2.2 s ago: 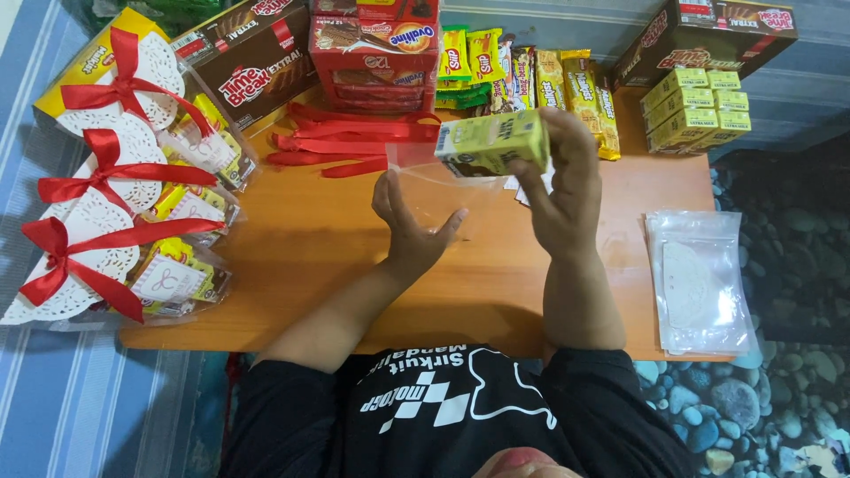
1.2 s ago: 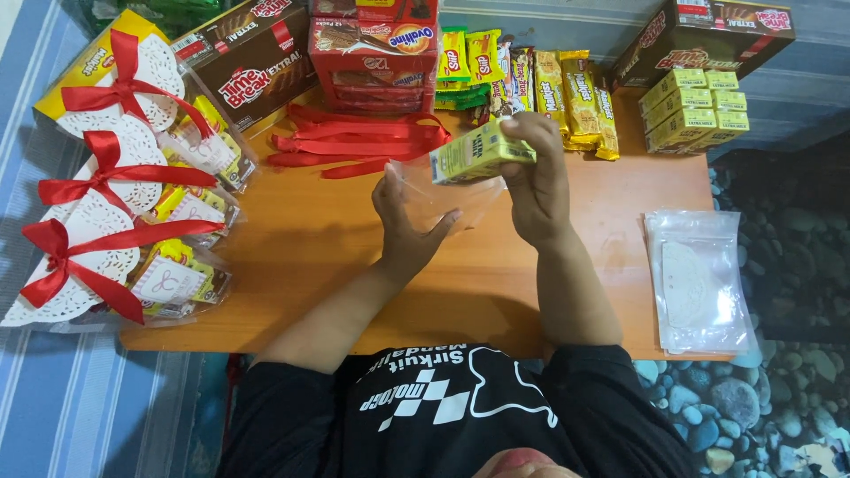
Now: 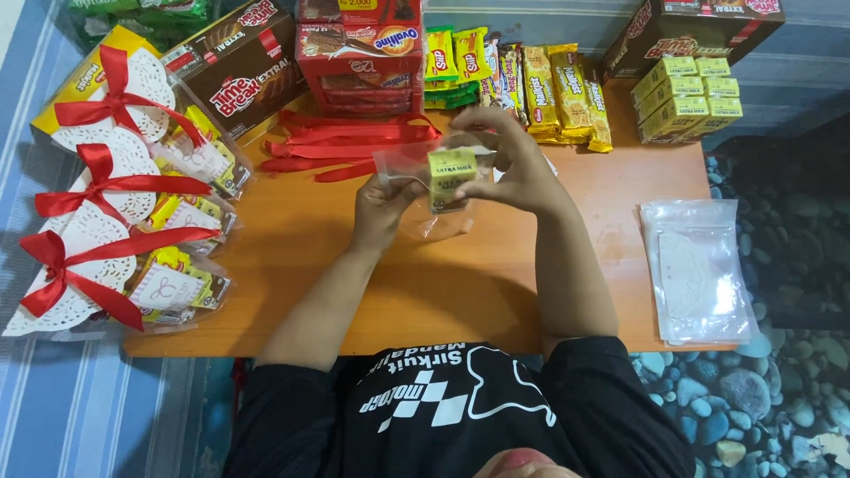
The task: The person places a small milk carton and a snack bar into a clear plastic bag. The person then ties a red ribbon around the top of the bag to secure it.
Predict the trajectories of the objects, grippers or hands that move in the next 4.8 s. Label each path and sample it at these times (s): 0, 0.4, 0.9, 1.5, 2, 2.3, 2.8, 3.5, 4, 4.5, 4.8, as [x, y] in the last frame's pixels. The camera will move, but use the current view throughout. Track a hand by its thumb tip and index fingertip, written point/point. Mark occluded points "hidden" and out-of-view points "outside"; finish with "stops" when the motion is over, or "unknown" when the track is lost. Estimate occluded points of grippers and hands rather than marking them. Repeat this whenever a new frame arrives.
small yellow Ultra Milk carton: [453, 179] [444, 167] [441, 167] [435, 201] [433, 200] [434, 192] [427, 182] [425, 181] [432, 174] stops
clear plastic zip bag: [428, 190] [418, 184] [416, 184] [422, 174] [416, 160] [422, 153] [413, 142] [405, 138] [412, 132] [423, 131] [424, 135]
left hand: [422, 186]/[418, 181] [416, 175]/[411, 170] [414, 176]/[409, 167] [425, 194]/[415, 178] [418, 181]/[405, 165] [431, 204]/[416, 176] [413, 184]/[404, 170] [409, 191]/[400, 179] [414, 196]/[401, 172] [423, 191]/[415, 176] [422, 194]/[415, 179]
right hand: [450, 195]/[457, 117] [436, 194]/[433, 146] [438, 186]/[436, 139] [439, 168]/[436, 130] [433, 210]/[423, 169] [425, 199]/[420, 157] [436, 197]/[423, 145] [432, 192]/[425, 154] [433, 214]/[420, 155] [434, 165]/[423, 144] [436, 163]/[429, 149]

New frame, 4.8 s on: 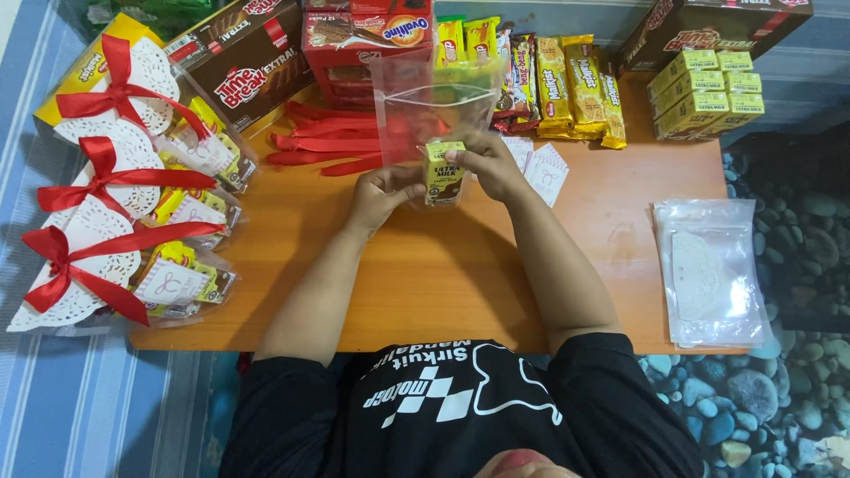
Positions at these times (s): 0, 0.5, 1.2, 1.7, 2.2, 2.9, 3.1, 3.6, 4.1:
beng-beng snack bar: [503, 70] [503, 70] [503, 70] [503, 70] [503, 70] [503, 70] [503, 70] [493, 45] [547, 22]
left hand: [430, 188]/[423, 172] [425, 186]/[417, 178] [422, 182]/[416, 173] [426, 195]/[420, 178] [447, 206]/[434, 172] [441, 198]/[429, 168] [435, 197]/[433, 172] [434, 200]/[430, 168] [438, 203]/[437, 175]
right hand: [445, 157]/[438, 142] [446, 144]/[436, 140] [454, 128]/[448, 121] [461, 120]/[456, 120] [476, 112]/[443, 121] [501, 92]/[514, 76] [492, 91]/[516, 68] [504, 74]/[516, 66] [576, 63]/[586, 52]

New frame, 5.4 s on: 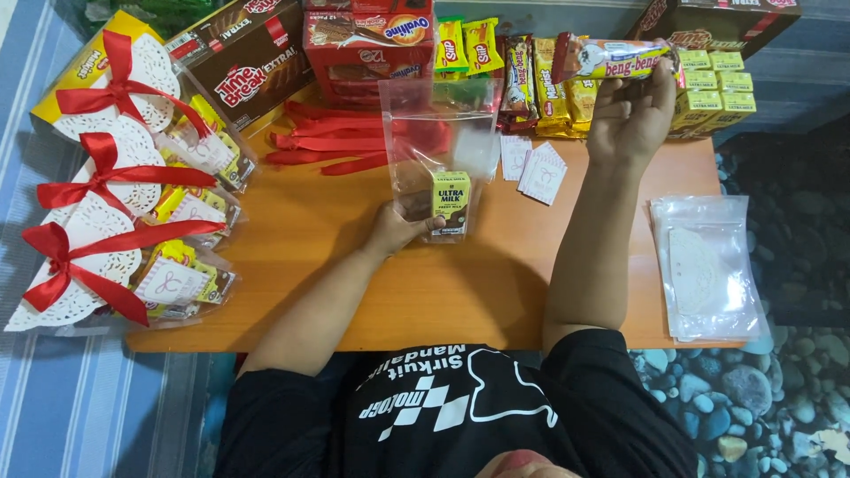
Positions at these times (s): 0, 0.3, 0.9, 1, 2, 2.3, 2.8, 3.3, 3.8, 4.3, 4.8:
beng-beng snack bar: [615, 57] [626, 51] [613, 75] [612, 77] [610, 79] [610, 78] [605, 81] [593, 85] [580, 108] [556, 95] [556, 80]
right hand: [668, 66]/[652, 56] [674, 73]/[651, 62] [661, 82]/[636, 59] [661, 83]/[635, 63] [657, 81]/[629, 65] [656, 79]/[631, 58] [648, 77]/[621, 63] [635, 77]/[606, 64] [619, 79]/[586, 77] [579, 71]/[558, 55] [532, 113]/[581, 37]

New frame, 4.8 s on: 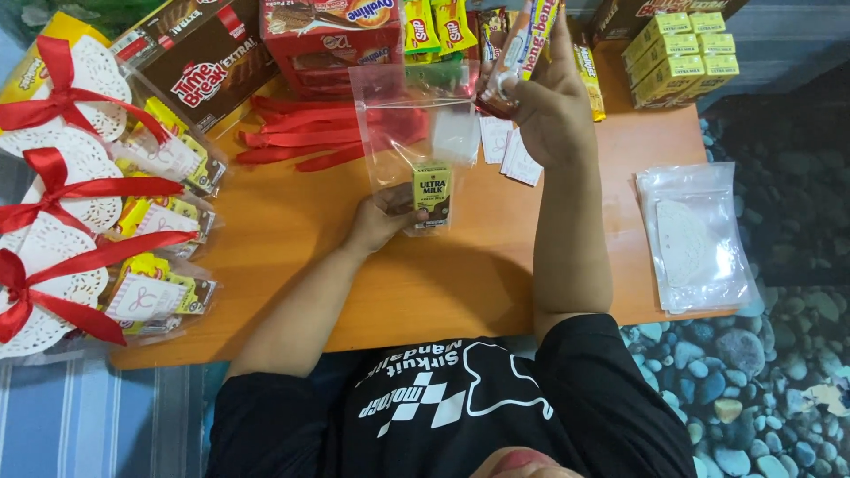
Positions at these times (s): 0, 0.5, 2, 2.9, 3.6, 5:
clear plastic zip bag: [416, 143] [420, 146] [426, 152] [421, 151] [418, 162] [415, 166]
beng-beng snack bar: [522, 50] [513, 59] [513, 87] [476, 97] [465, 106] [460, 110]
left hand: [424, 217]/[422, 185] [426, 218]/[424, 188] [429, 223]/[424, 188] [427, 222]/[422, 188] [408, 115]/[405, 103] [412, 109]/[393, 111]
right hand: [504, 89]/[551, 2] [495, 89]/[501, 63] [499, 82]/[534, 10] [464, 100]/[464, 100] [458, 100]/[459, 106] [451, 112]/[453, 111]

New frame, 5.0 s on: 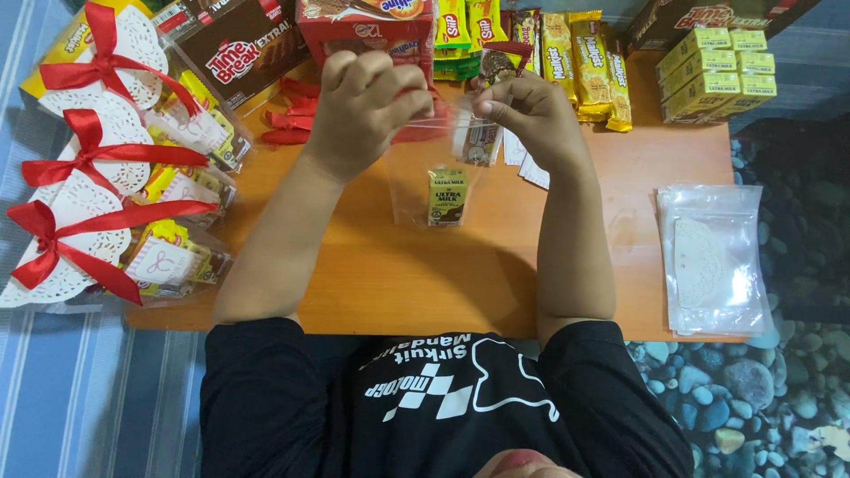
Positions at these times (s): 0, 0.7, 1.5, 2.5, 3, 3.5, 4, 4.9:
beng-beng snack bar: [486, 106] [485, 107] [555, 40] [449, 120] [437, 138] [436, 145] [449, 132] [440, 141]
left hand: [438, 101]/[420, 101] [418, 91]/[421, 112] [417, 114]/[420, 115] [420, 133]/[439, 116] [434, 137]/[442, 120] [434, 136]/[445, 119] [433, 192]/[428, 173] [433, 188]/[432, 166]
right hand: [477, 107]/[479, 107] [476, 105]/[476, 106] [555, 54]/[565, 25] [455, 109]/[477, 95] [466, 112]/[451, 118] [469, 112]/[447, 120] [493, 97]/[456, 103] [484, 100]/[450, 119]

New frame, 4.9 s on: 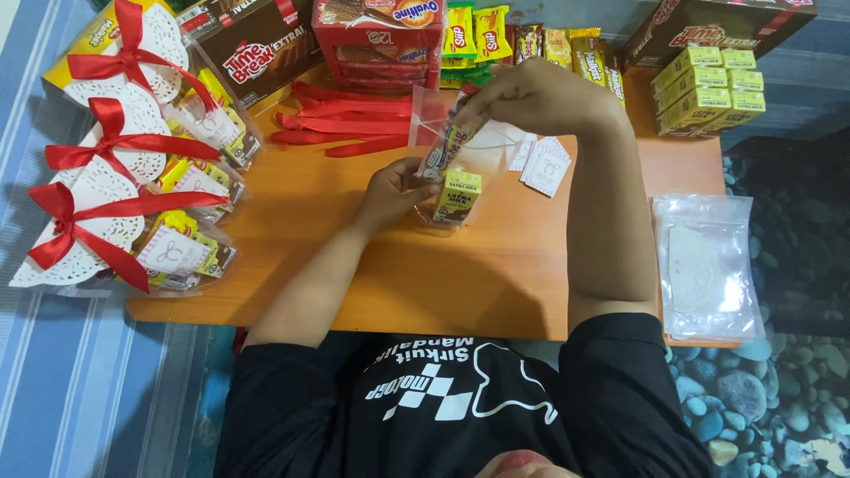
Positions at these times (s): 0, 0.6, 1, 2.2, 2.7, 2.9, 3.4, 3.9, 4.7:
clear plastic zip bag: [454, 158] [454, 162] [453, 157] [450, 161] [449, 160] [450, 161] [448, 161] [448, 150] [438, 138]
beng-beng snack bar: [448, 142] [439, 160] [442, 157] [434, 173] [433, 177] [432, 179] [431, 180] [422, 170] [420, 164]
left hand: [437, 190]/[437, 169] [438, 195]/[437, 172] [437, 195]/[437, 174] [440, 195]/[441, 175] [439, 194]/[440, 172] [438, 193]/[440, 173] [435, 186]/[441, 167] [422, 170]/[428, 161] [447, 195]/[427, 166]
right hand: [491, 104]/[458, 121] [459, 154]/[446, 138] [458, 133]/[455, 114] [455, 142]/[431, 119] [442, 143]/[436, 121] [448, 133]/[435, 117] [445, 125]/[432, 114] [501, 115]/[525, 82] [462, 171]/[464, 150]

